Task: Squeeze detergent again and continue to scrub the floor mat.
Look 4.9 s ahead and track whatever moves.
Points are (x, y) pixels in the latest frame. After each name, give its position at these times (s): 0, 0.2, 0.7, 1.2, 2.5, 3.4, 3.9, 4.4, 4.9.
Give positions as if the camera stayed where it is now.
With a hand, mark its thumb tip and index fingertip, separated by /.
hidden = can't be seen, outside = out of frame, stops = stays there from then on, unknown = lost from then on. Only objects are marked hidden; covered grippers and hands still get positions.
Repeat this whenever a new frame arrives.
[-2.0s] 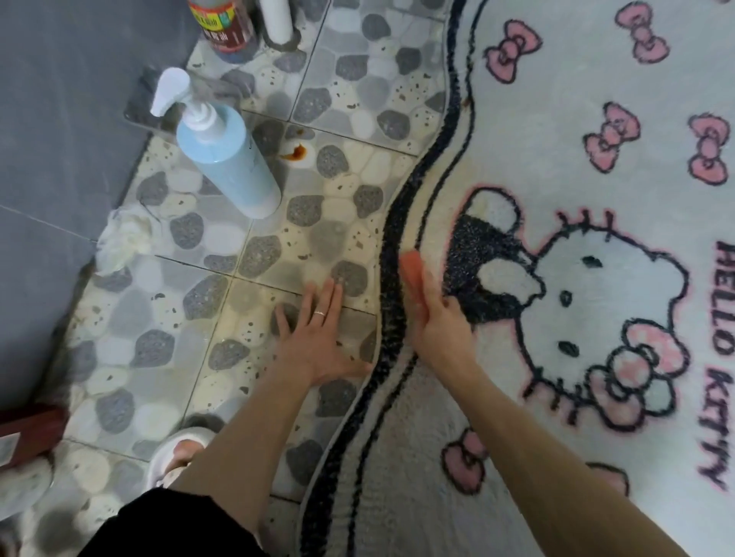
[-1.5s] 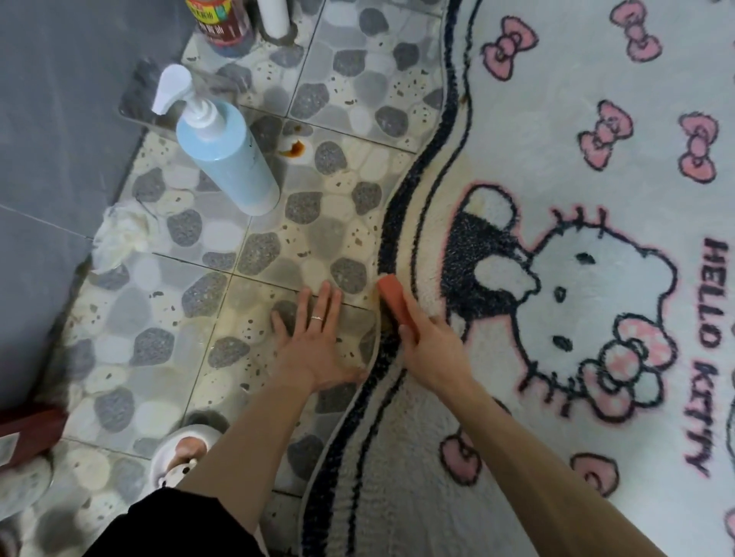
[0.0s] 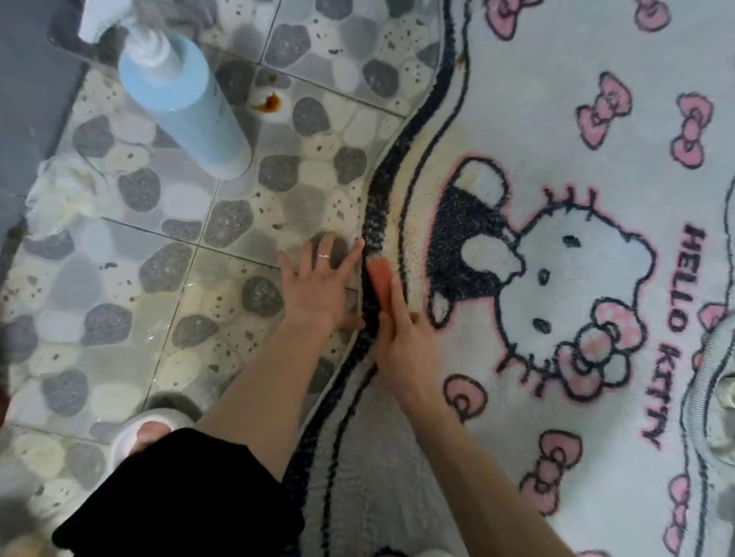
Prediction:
orange scrub brush: (393, 310) (409, 286) (418, 302) (419, 268) (415, 259) (426, 259) (431, 205) (427, 197) (474, 265)
right hand: (383, 311)/(399, 269) (397, 273)/(410, 235) (406, 288)/(417, 253) (396, 255)/(408, 221) (402, 248)/(413, 213) (415, 250)/(426, 214) (420, 190)/(431, 156) (418, 189)/(433, 155) (471, 258)/(486, 225)

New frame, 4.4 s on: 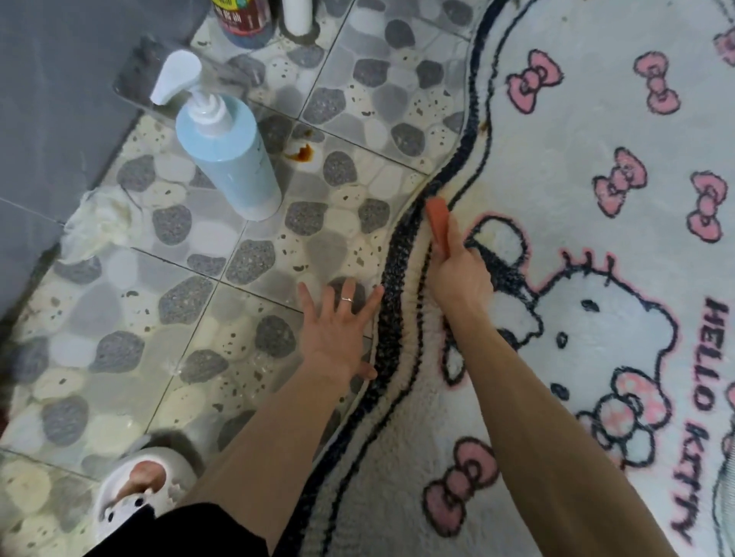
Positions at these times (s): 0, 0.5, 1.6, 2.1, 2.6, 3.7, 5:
orange scrub brush: (446, 253) (489, 323) (445, 427) (426, 483) (363, 496) (455, 205) (482, 203)
left hand: (380, 366)/(378, 278) (382, 368)/(379, 282) (358, 338)/(381, 288) (340, 377)/(363, 323) (331, 366)/(362, 321) (383, 317)/(388, 250) (383, 319)/(391, 252)
right hand: (437, 244)/(453, 214) (487, 316)/(503, 284) (427, 415)/(446, 376) (419, 474)/(449, 439) (348, 484)/(370, 432) (447, 195)/(462, 165) (470, 192)/(489, 167)

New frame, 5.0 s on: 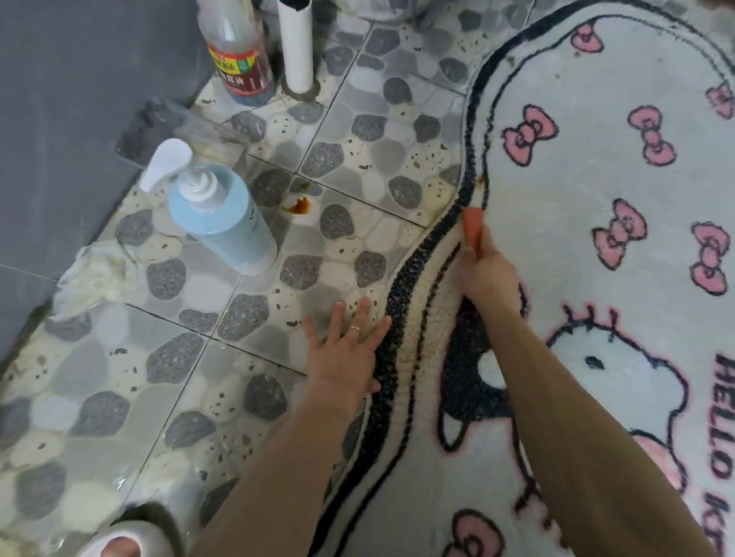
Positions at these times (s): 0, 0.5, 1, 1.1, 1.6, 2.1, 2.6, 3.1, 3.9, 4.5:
orange scrub brush: (478, 257) (494, 256) (439, 323) (423, 350) (483, 356) (441, 394) (403, 414) (396, 473) (435, 362) (417, 374)
left hand: (377, 377)/(386, 308) (377, 379)/(384, 311) (379, 378)/(384, 310) (380, 377)/(385, 310) (369, 401)/(365, 327) (380, 425)/(359, 335) (377, 437)/(361, 347) (362, 457)/(334, 361) (365, 452)/(379, 359) (368, 407)/(378, 345)
right hand: (466, 248)/(484, 222) (488, 248)/(510, 226) (428, 315)/(443, 283) (411, 341)/(419, 303) (473, 349)/(489, 317) (429, 390)/(444, 352) (393, 406)/(409, 365) (381, 470)/(392, 421) (426, 352)/(446, 322) (406, 363)/(423, 329)

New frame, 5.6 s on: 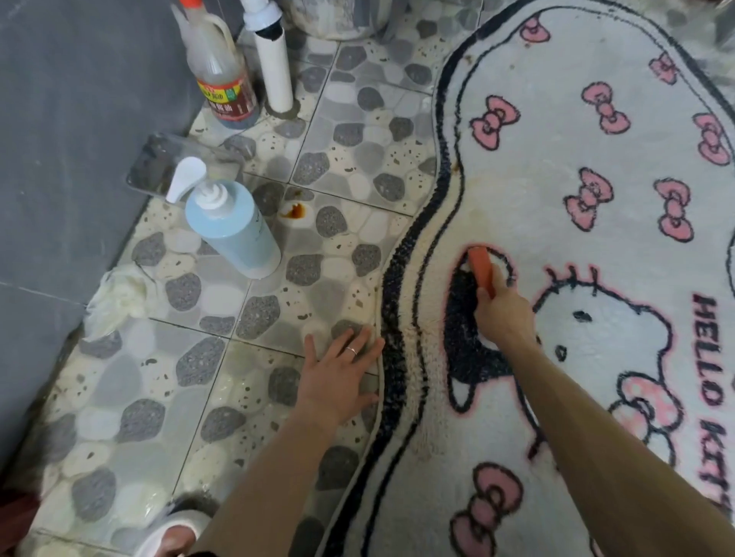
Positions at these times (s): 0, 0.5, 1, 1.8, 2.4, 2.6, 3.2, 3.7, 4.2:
orange scrub brush: (491, 294) (453, 376) (380, 400) (278, 288) (303, 279) (285, 275) (282, 263) (292, 264) (325, 288)
light blue pump bottle: (233, 227) (233, 227) (233, 227) (233, 227) (239, 229) (234, 231) (234, 235) (239, 235) (218, 218)
left hand: (381, 388)/(381, 332) (379, 393)/(381, 336) (210, 352)/(232, 349) (209, 121)/(234, 184) (204, 128)/(218, 169) (201, 154)/(210, 170) (208, 154)/(229, 165) (209, 156)/(222, 162) (202, 99)/(190, 117)
right hand: (486, 287)/(501, 260) (442, 370)/(460, 337) (344, 370)/(342, 359) (255, 250)/(235, 276) (293, 237)/(272, 242) (275, 234)/(252, 234) (268, 225)/(245, 230) (279, 226)/(255, 227) (321, 244)/(291, 264)

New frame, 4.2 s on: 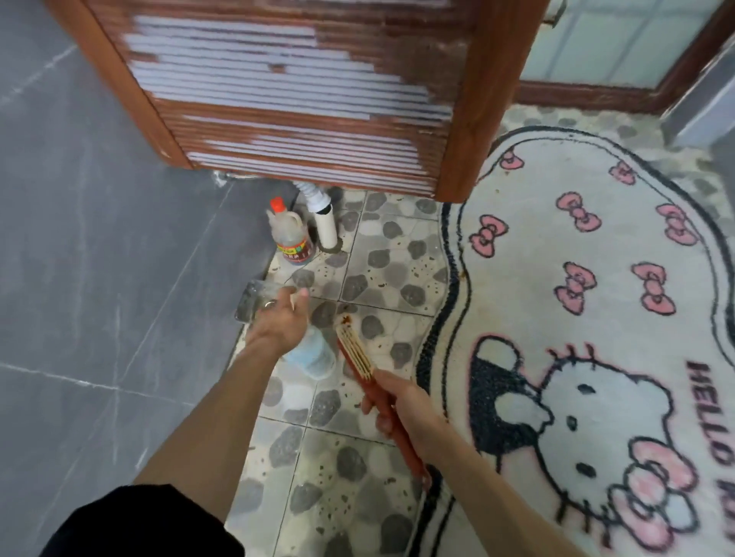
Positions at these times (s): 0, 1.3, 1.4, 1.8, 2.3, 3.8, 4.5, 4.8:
orange scrub brush: (380, 399) hidden hidden hidden hidden outside outside outside

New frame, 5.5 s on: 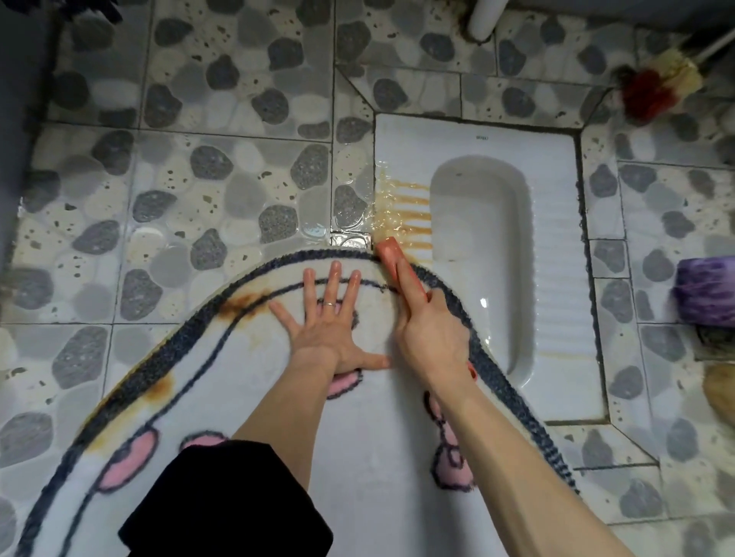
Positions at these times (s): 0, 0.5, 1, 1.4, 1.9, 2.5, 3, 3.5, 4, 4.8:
orange scrub brush: (419, 302) (431, 345) (430, 385) (429, 374) (436, 377) (420, 300) (416, 332) (429, 366) (431, 381) (437, 360)
right hand: (404, 295)/(401, 254) (421, 335)/(424, 292) (414, 375)/(417, 330) (419, 370)/(417, 325) (424, 366)/(425, 325) (411, 287)/(413, 244) (404, 323)/(404, 280) (413, 363)/(419, 318) (417, 368)/(429, 328) (419, 355)/(426, 313)

